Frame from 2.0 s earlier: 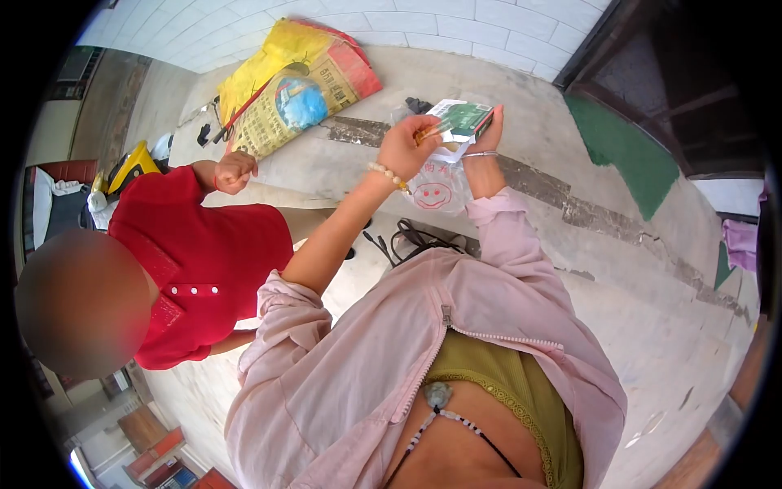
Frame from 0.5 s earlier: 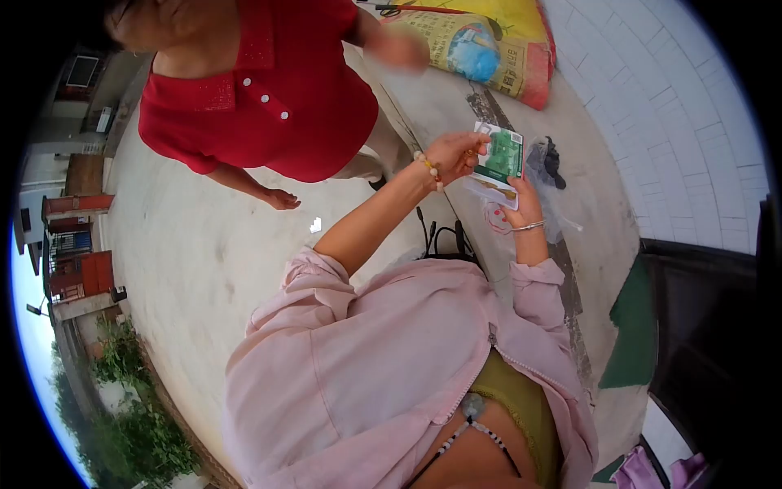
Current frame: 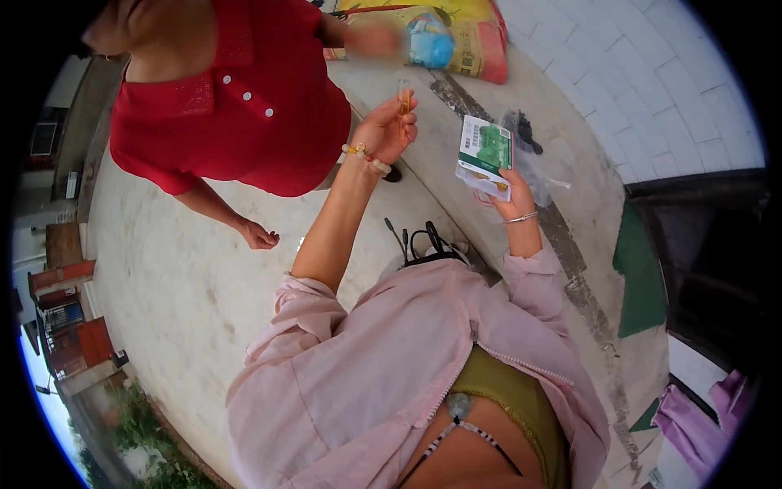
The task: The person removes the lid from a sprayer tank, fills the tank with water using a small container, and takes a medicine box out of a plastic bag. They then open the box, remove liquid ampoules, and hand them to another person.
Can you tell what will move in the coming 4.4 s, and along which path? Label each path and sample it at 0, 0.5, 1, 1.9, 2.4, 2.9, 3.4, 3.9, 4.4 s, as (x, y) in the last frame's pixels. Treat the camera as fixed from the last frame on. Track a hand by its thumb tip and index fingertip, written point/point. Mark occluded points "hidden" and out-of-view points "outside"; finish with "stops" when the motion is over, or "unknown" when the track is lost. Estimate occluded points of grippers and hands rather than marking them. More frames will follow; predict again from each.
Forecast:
small ampoule of amber liquid: (404, 98) (378, 77) (374, 70) (428, 118) (413, 147) (433, 147) (416, 115) hidden hidden
clear plastic bag with red smiley face: (525, 169) (496, 171) (509, 173) (545, 187) (537, 188) (546, 195) (543, 184) (542, 180) (541, 176)
left hand: (400, 101)/(413, 93) (371, 76)/(380, 74) (370, 73)/(380, 71) (420, 111)/(431, 107) (420, 118)/(433, 119) (430, 133)/(442, 125) (408, 128)/(415, 124) (399, 129)/(411, 129) (387, 125)/(407, 108)
right hand: (499, 172)/(497, 154) (502, 175)/(497, 163) (500, 173)/(493, 159) (507, 180)/(498, 162) (503, 172)/(492, 160) (501, 176)/(491, 162) (503, 177)/(494, 158) (524, 186)/(513, 165) (507, 180)/(497, 166)

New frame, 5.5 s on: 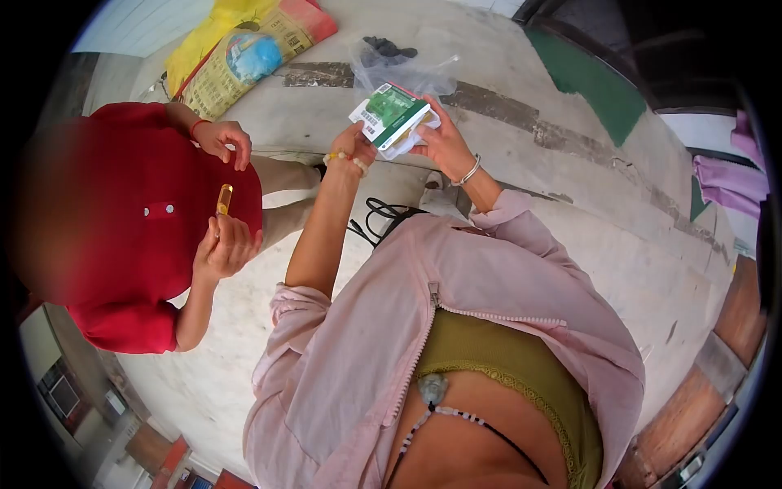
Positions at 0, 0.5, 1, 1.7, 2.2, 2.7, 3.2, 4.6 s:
green and white medicine box: (390, 116) (400, 107) (450, 117) (402, 87) (262, 192) (215, 304) (206, 315) (141, 358)
clear plastic bag with red smiley face: (403, 81) (358, 80) (369, 98) (338, 118) (239, 219) (203, 317) (174, 336) (129, 366)
left hand: (362, 123)/(370, 120) (373, 124)/(385, 118) (324, 91)/(317, 91) (309, 123)/(313, 112) (253, 238)/(248, 227) (203, 338)/(192, 334) (174, 351)/(166, 347) (131, 378)/(129, 378)
right hand: (419, 129)/(423, 101) (423, 111)/(425, 80) (450, 125)/(450, 111) (415, 92)/(413, 78) (268, 182)/(264, 180) (214, 298)/(215, 294) (201, 317)/(204, 315) (132, 345)/(131, 346)

